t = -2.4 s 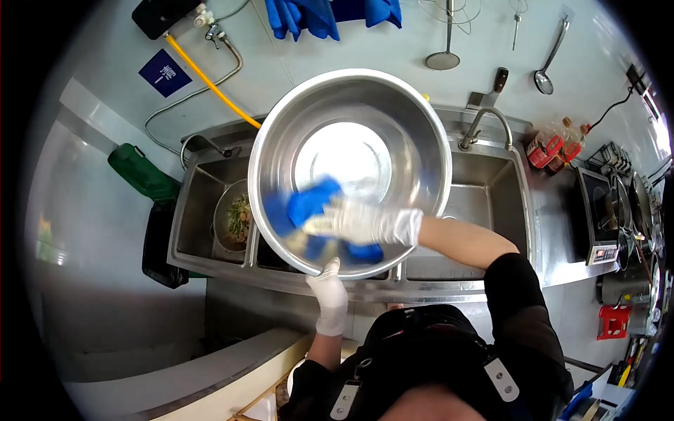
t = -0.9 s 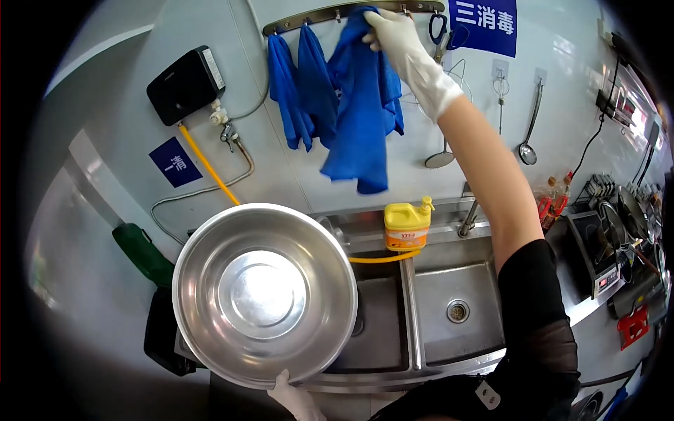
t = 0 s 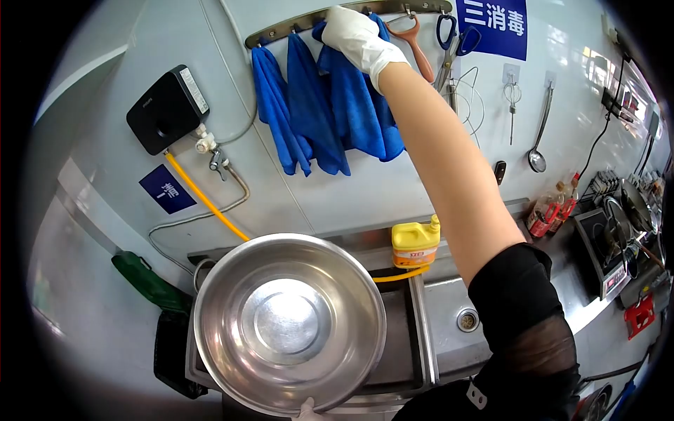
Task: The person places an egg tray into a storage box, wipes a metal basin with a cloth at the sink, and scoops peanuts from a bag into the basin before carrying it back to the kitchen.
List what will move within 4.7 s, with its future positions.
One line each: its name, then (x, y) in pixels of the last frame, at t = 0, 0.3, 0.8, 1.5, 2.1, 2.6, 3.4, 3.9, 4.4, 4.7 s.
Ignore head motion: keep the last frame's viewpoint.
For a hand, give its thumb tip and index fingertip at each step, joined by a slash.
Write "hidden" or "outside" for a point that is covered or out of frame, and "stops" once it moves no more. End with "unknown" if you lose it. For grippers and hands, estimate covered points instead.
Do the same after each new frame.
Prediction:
large stainless steel basin: (289, 322) (294, 324) (305, 321) (295, 319) (311, 313) (440, 294) hidden hidden hidden hidden
blue cloth: (355, 95) (353, 96) (364, 115) (359, 90) (358, 109) (544, 137) hidden hidden hidden hidden
left hand: (309, 399)/(303, 393) (313, 402)/(309, 396) (324, 405)/(317, 397) (313, 400)/(308, 393) (323, 394)/(323, 389) (394, 365)/(393, 359) unknown
right hand: (327, 25)/(330, 26) (345, 69)/(349, 69) (339, 67)/(364, 47) (342, 6)/(346, 12) (347, 70)/(350, 65) (573, 273)/(567, 262) unknown

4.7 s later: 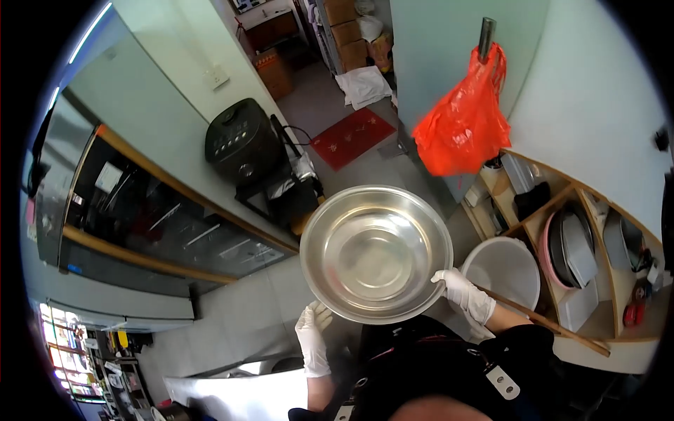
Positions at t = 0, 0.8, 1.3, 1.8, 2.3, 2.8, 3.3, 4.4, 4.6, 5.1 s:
large stainless steel basin: (376, 256) (356, 106) (350, 72) (391, 51) (412, 34) stops
loose white plastic bag: (363, 86) (363, 86) (363, 86) (363, 86) (363, 86) (363, 86) (363, 86) (361, 82) (360, 80) (360, 64)
left hand: (307, 306)/(319, 301) (307, 87)/(315, 93) (319, 64)/(321, 71) (336, 36)/(337, 41) (337, 46)/(338, 50) (334, 42)/(334, 46) (324, 62)/(322, 63) (349, 78)/(347, 77) (348, 74)/(348, 76) (342, 63)/(342, 64)
right hand: (434, 277)/(428, 273) (387, 102)/(385, 105) (368, 66)/(368, 70) (391, 49)/(391, 51) (407, 33)/(409, 35) (408, 37)/(409, 39) (410, 34)/(405, 38) (370, 62)/(374, 67) (371, 64)/(373, 68) (368, 45)/(368, 47)

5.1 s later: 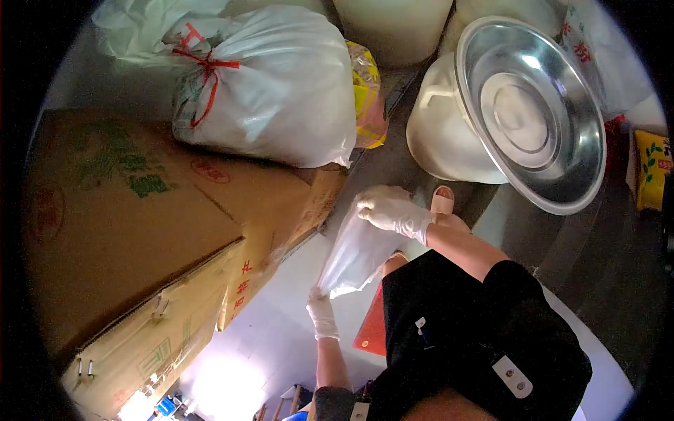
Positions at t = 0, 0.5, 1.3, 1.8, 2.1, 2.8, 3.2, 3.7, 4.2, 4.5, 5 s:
loose white plastic bag: (360, 244) (344, 242) (353, 249) (337, 245) (368, 218) stops
white sack tied with red string: (269, 89) (269, 89) (255, 76) (269, 96) (285, 91) (290, 102) (293, 100) (329, 159) (327, 112) outside outside
yellow peanut bag: (368, 97) (368, 97) (368, 97) (368, 97) (368, 97) (368, 97) (368, 97) (368, 97) (368, 97) (368, 97) (319, 101)
left hand: (323, 288)/(323, 285) (292, 260)/(295, 254) (340, 277)/(352, 263) (349, 215)/(350, 199) (318, 162)/(303, 159) (269, 142)/(272, 144) (254, 176)/(298, 149) (291, 244)/(333, 225) (398, 257)/(307, 203) outside outside/(360, 9)
right hand: (365, 210)/(364, 204) (351, 201)/(351, 195) (158, 33)/outside (227, 13)/outside outside (276, 22)/(274, 25) outside unknown

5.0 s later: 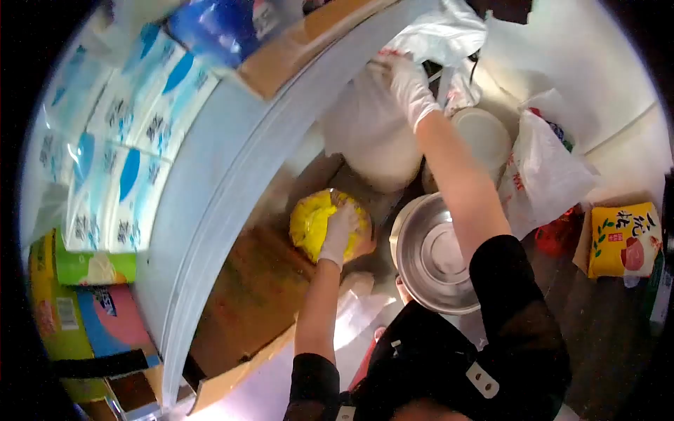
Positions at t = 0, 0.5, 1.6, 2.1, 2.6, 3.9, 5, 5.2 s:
red string: hidden (332, 230) (324, 230) (323, 232) (340, 263) (350, 266) hidden hidden
left hand: (347, 209)/(349, 208) (324, 250)/(312, 245) (315, 230)/(309, 233) (315, 233)/(309, 238) (301, 237)/(296, 238) (318, 253)/(320, 250) (322, 233)/(327, 228) (321, 230)/(328, 224)
right hand: (391, 52)/(387, 51) (349, 207)/(348, 208) (332, 232)/(334, 231) (329, 249)/(332, 249) (358, 293)/(358, 295) (328, 231)/(331, 228) stops

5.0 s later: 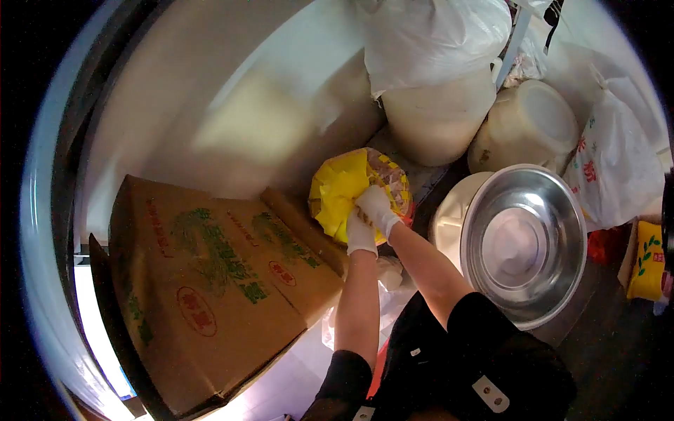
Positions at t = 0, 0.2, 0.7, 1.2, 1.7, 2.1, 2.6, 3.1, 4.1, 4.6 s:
yellow peanut bag: (359, 195) (359, 194) (359, 195) (359, 196) (358, 200) (358, 202) (358, 202) (362, 200) (363, 200) (364, 209)
red string: hidden hidden (362, 207) (363, 211) (364, 202) (359, 198) (369, 184) (379, 170) hidden hidden
left hand: (353, 204)/(359, 198) (353, 200)/(362, 193) (346, 207)/(348, 203) (343, 218)/(341, 210) (346, 229)/(346, 226) (341, 232)/(335, 229) (351, 212)/(346, 201) (339, 221)/(339, 218) (411, 329)/(409, 327) (338, 224)/(341, 234)
right hand: (358, 199)/(364, 201) (361, 205)/(363, 203) (361, 204)/(360, 201) (367, 186)/(367, 184) (349, 148)/(359, 146) (335, 141)/(333, 141) (337, 145)/(334, 140) (344, 123)/(336, 119) (355, 222)/(354, 217) (397, 253)/(404, 253)

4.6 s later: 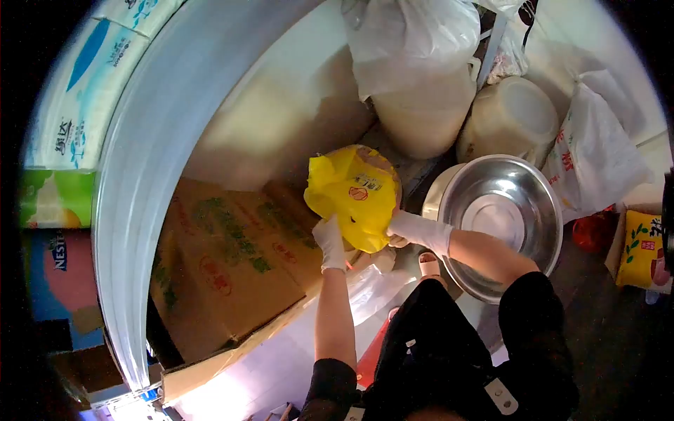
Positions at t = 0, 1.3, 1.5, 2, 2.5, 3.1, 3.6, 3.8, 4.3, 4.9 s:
yellow peanut bag: (354, 196) (340, 196) (338, 202) (340, 194) (337, 192) (342, 196) (348, 198) (346, 195) (345, 193) (350, 202)
dark scoop bowl of peanuts: hidden hidden hidden hidden hidden hidden (341, 208) (345, 207) (362, 207) (365, 226)
left hand: (332, 209)/(335, 218) (312, 241)/(299, 233) (310, 238)/(300, 232) (302, 235)/(296, 233) (308, 232)/(293, 225) (312, 233)/(292, 219) (320, 237)/(306, 221) (313, 231)/(309, 224) (334, 219)/(335, 220) (300, 216)/(300, 218)
right hand: (383, 232)/(389, 233) (312, 176)/(305, 170) (309, 192)/(308, 186) (348, 174)/(348, 169) (333, 175)/(332, 172) (352, 183)/(352, 182) (356, 186)/(358, 186) (359, 185)/(360, 185) (385, 199)/(386, 200) (398, 220)/(401, 222)

